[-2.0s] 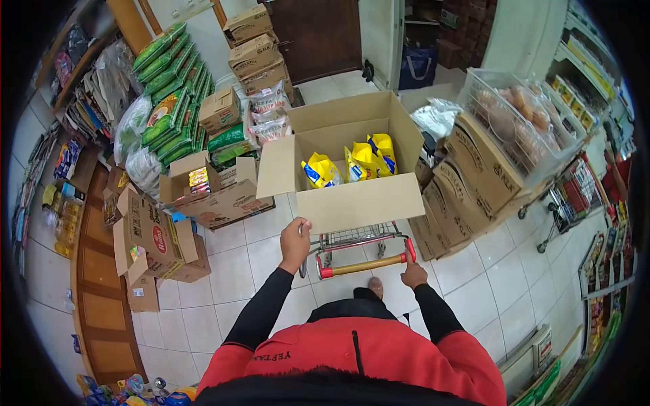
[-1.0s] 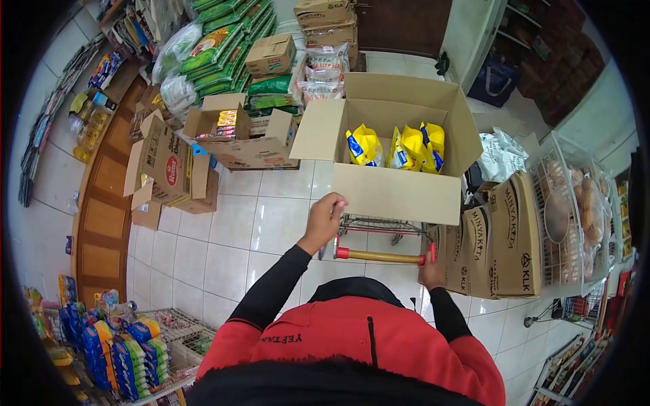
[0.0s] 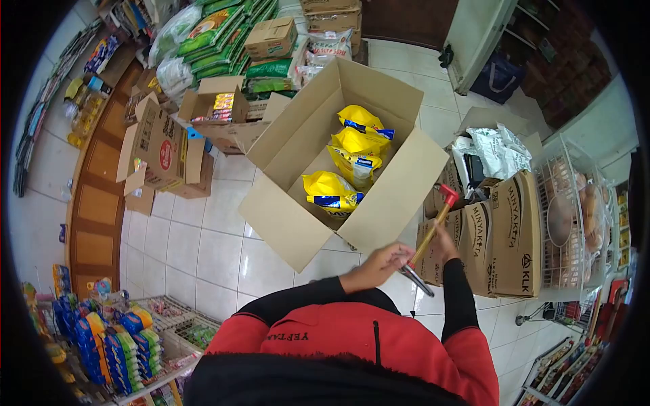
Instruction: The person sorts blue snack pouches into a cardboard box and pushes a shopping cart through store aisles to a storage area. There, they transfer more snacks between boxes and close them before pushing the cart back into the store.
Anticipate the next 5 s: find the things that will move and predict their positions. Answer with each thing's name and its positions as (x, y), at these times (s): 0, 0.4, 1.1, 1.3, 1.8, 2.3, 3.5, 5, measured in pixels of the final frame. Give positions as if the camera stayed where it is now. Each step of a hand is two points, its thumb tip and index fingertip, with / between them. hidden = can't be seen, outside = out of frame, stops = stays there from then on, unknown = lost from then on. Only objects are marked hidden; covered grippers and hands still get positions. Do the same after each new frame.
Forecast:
small red-trimmed shopping cart: (421, 244) (416, 225) (412, 200) stops
large open cardboard box: (343, 157) (318, 168) (321, 160) stops
yellow and blue pouch: (331, 191) (331, 191) (304, 193) (306, 191) (298, 181) (282, 182) (279, 192) (273, 189)
pair of yellow and blue pouches: (356, 154) (356, 154) (356, 154) (356, 154) (356, 154) (356, 154) (310, 147) (304, 165)
yellow and blue pouch: (364, 122) (364, 122) (364, 122) (364, 122) (364, 122) (364, 122) (364, 122) (299, 122)
left hand: (402, 261)/(409, 256) (281, 237)/(280, 217) (288, 229)/(288, 220) (287, 209)/(289, 197) (282, 188)/(279, 188) (271, 192)/(274, 189) (279, 208)/(281, 201) (271, 220)/(275, 201)
right hand: (434, 222)/(436, 218) (406, 253)/(415, 230) (322, 212)/(317, 201) (328, 205)/(324, 198) (326, 206)/(326, 202) (289, 211)/(289, 209) (318, 156)/(317, 150) (297, 135)/(300, 127)

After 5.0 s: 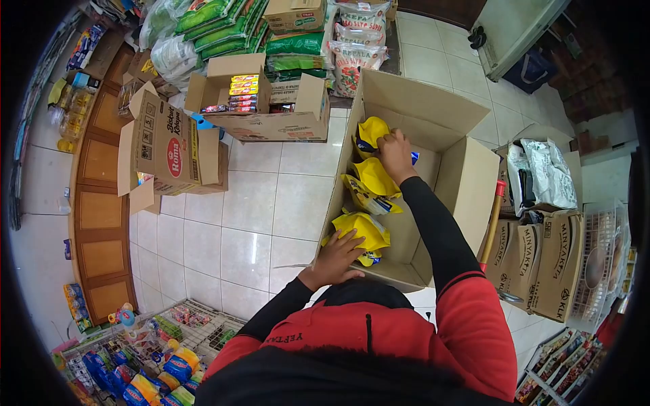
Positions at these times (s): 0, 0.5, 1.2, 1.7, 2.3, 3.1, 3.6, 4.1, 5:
small red-trimmed shopping cart: (492, 228) (492, 228) (455, 270) (433, 285) (404, 313) (400, 299) (410, 260) (418, 204) (424, 104)
large open cardboard box: (404, 188) (404, 188) (398, 206) (397, 209) (416, 257) (417, 222) (411, 134) (415, 102) (370, 2)
yellow and blue pouch: (361, 235) (364, 239) outside stops
yellow and blue pouch: (378, 137) outside stops
left hand: (364, 275)/(363, 250) (365, 283)/(367, 261) (374, 354)/(373, 346) (317, 377)/(313, 378) (282, 379)/(283, 378) (284, 352)/(280, 345) (366, 207)/(327, 194) (368, 139)/(364, 135) (313, 4)/(307, 2)
right hand: (375, 154)/(381, 144) (479, 202)/(491, 188) (501, 309)/(509, 308) (481, 330)/(491, 328) (440, 376)/(447, 367) (438, 354)/(447, 344) (437, 313)/(439, 312) (453, 239)/(455, 228) (497, 131)/(496, 135)

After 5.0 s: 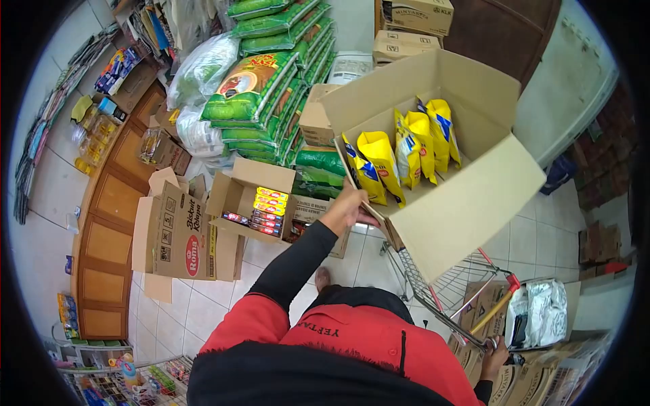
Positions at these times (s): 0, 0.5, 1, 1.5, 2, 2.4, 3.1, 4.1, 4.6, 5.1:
small red-trimmed shopping cart: (447, 284) (439, 263) (427, 268) (448, 273) (452, 274) (468, 253) (519, 227) (571, 232) (586, 228) (586, 217)
large open cardboard box: (421, 147) (329, 73) (325, 80) (320, 79) (311, 75) (311, 75) (311, 75) hidden hidden hidden
left hand: (368, 200)/(360, 177) (313, 105)/(315, 104) (320, 100)/(309, 107) (317, 106)/(315, 113) (373, 197)/(360, 178) (377, 233)/(372, 227) (479, 154)/(477, 152) (542, 171)/(539, 170) (616, 199)/(614, 202) (613, 182)/(613, 182)
right hand: (496, 339)/(495, 340) (491, 337)/(487, 344) (451, 346)/(440, 353) (505, 349)/(499, 355) (477, 341)/(478, 334) (508, 300)/(509, 299) (555, 185)/(555, 186) (605, 210)/(604, 214) (615, 200)/(614, 203) (608, 225)/(607, 228)

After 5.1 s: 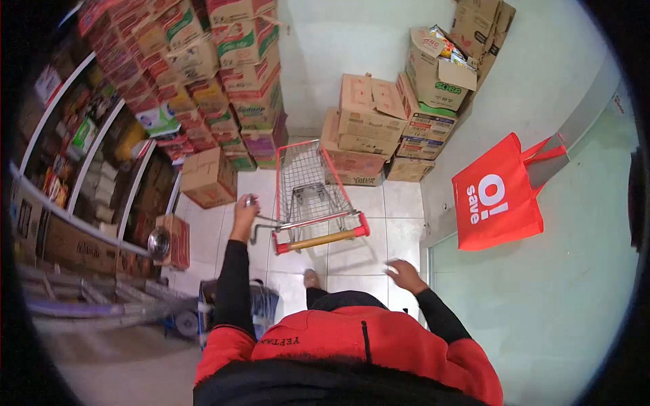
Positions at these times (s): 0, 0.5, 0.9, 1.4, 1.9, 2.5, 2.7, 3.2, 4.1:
small red-trimmed shopping cart: (310, 193) (271, 170) (257, 179) stops
cardboard box with red symbols: (372, 101) (372, 101) (372, 101) (370, 101) (374, 105) (368, 100) (369, 103) (389, 160) (394, 188)
left hand: (257, 203)/(257, 197) (207, 150)/(200, 151) (196, 151)/(187, 153) (340, 105)/(339, 95) (377, 104)/(377, 100) (334, 78)/(330, 79) (335, 83)/(330, 85) (356, 133)/(352, 134) (385, 183)/(384, 182)
right hand: (385, 271)/(387, 264) (405, 316)/(408, 319) (425, 207)/(428, 207) (379, 108)/(379, 100) (402, 88)/(404, 84) (402, 92)/(405, 95) (410, 105)/(415, 110) (432, 183)/(439, 190) (402, 199)/(403, 202)

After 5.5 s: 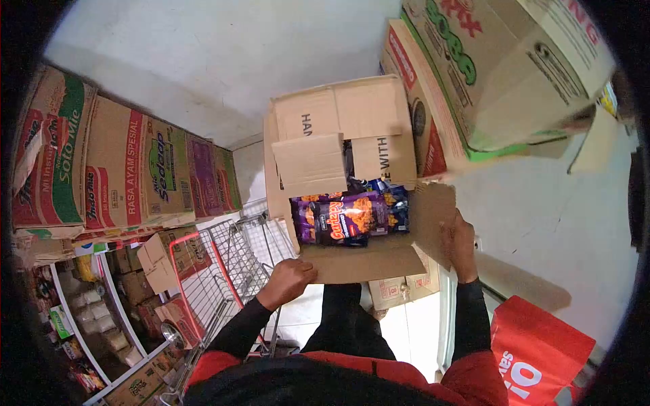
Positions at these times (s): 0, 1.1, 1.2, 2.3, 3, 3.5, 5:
cardboard box marked HANDLE WITH CARE: (345, 178) (354, 190) (350, 191) (350, 193) (385, 271) (408, 253) (419, 283)
cardboard box with red symbols and purple snack packs: (294, 110) (294, 110) (294, 110) (294, 110) (294, 110) (294, 110) (293, 157)
left hand: (310, 279)/(309, 277) (345, 214)/(341, 208) (318, 212)/(316, 206) (269, 217)/(264, 206) (347, 327)/(343, 313) (410, 308)/(409, 295) (261, 175)/(257, 179)
right hand: (445, 223)/(449, 212) (449, 219)/(456, 209) (448, 218)/(456, 207) (419, 219)/(423, 214) (452, 338)/(453, 341) (418, 305)/(419, 298) (375, 153)/(378, 156)

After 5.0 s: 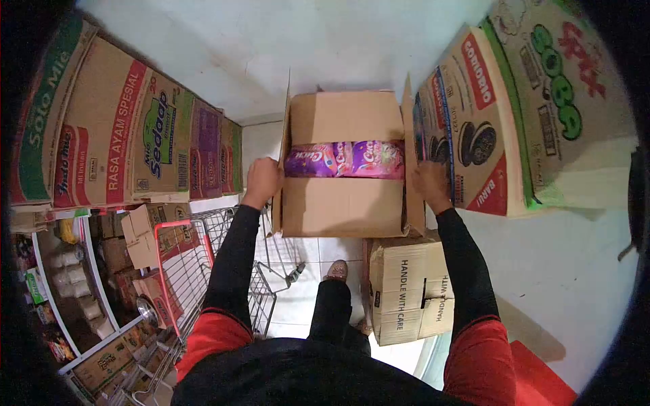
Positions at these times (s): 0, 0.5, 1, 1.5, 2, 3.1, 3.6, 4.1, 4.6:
cardboard box with red symbols and purple snack packs: (343, 162) outside (427, 400) (436, 368) (433, 327) (418, 278) stops
cardboard box marked JANGAN DIBANTING: hidden (354, 185) (354, 185) (354, 185) (354, 185) (348, 159) (349, 165) (356, 166) (318, 173)
left hand: (279, 168)/(273, 171) (271, 337)/(264, 338) (357, 371)/(352, 370) (411, 367)/(408, 367) (405, 345)/(410, 336) (331, 174)/(327, 170) (337, 229)/(336, 219) (329, 189)/(330, 169) (249, 177)/(244, 183)
right hand: (418, 169)/(419, 172) (481, 333)/(484, 334) (476, 368)/(476, 367) (474, 359)/(474, 357) (447, 329)/(450, 324) (398, 180)/(403, 168) (409, 191)/(416, 192) (408, 190)/(414, 189) (406, 167)/(419, 167)

